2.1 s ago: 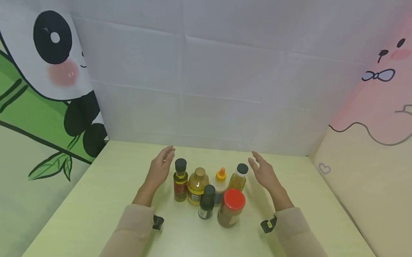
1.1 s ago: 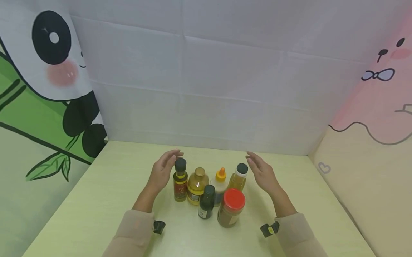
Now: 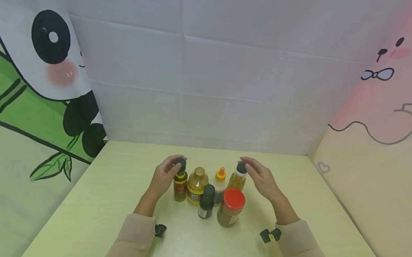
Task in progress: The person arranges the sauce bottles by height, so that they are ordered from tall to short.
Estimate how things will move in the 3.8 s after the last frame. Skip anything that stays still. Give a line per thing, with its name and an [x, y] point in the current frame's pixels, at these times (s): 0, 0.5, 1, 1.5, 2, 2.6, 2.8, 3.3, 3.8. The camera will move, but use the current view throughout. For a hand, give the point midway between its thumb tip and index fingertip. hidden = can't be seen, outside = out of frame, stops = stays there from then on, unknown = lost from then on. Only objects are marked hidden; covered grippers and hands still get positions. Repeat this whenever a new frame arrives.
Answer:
tall clear bottle of yellow oil with dark cap: [237, 180] [236, 180] [236, 180] [236, 179] [236, 175] [234, 170] [232, 168] [228, 163] [223, 160]
right hand: [237, 162] [232, 167] [231, 169] [231, 168] [231, 162] [228, 155] [226, 153] [222, 149] [217, 145]

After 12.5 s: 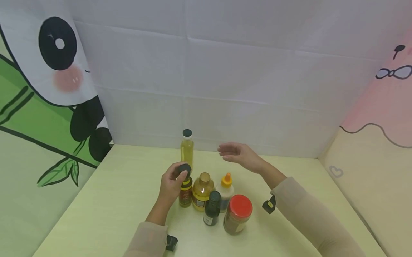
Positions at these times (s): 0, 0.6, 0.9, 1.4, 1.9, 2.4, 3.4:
right hand: [215, 152] [216, 159] [218, 162] [221, 170] [222, 176] [221, 180] [220, 182]

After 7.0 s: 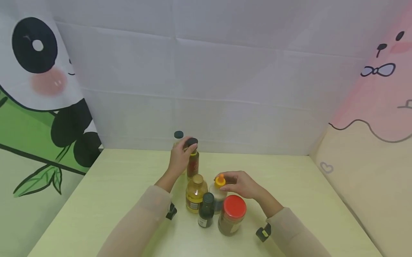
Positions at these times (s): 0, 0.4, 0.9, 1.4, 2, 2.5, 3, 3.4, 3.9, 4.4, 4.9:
left hand: [190, 141] [190, 138] [191, 138] [189, 137] [189, 137] [188, 140] [186, 146] [186, 149] [188, 156] [192, 161] [194, 168]

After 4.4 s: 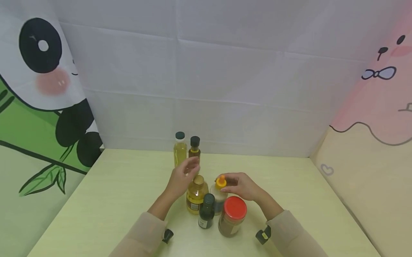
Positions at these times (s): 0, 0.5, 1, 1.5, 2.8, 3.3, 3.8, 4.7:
white squeeze bottle with orange nozzle: [219, 195] [219, 195] [219, 195] [219, 195] [218, 195] [219, 191] [218, 185] [216, 175]
left hand: [193, 162] [195, 169] [197, 176] [197, 179] stops
right hand: [213, 184] [213, 184] [213, 184] [213, 185] [212, 184] [213, 180] [213, 174] [211, 161]

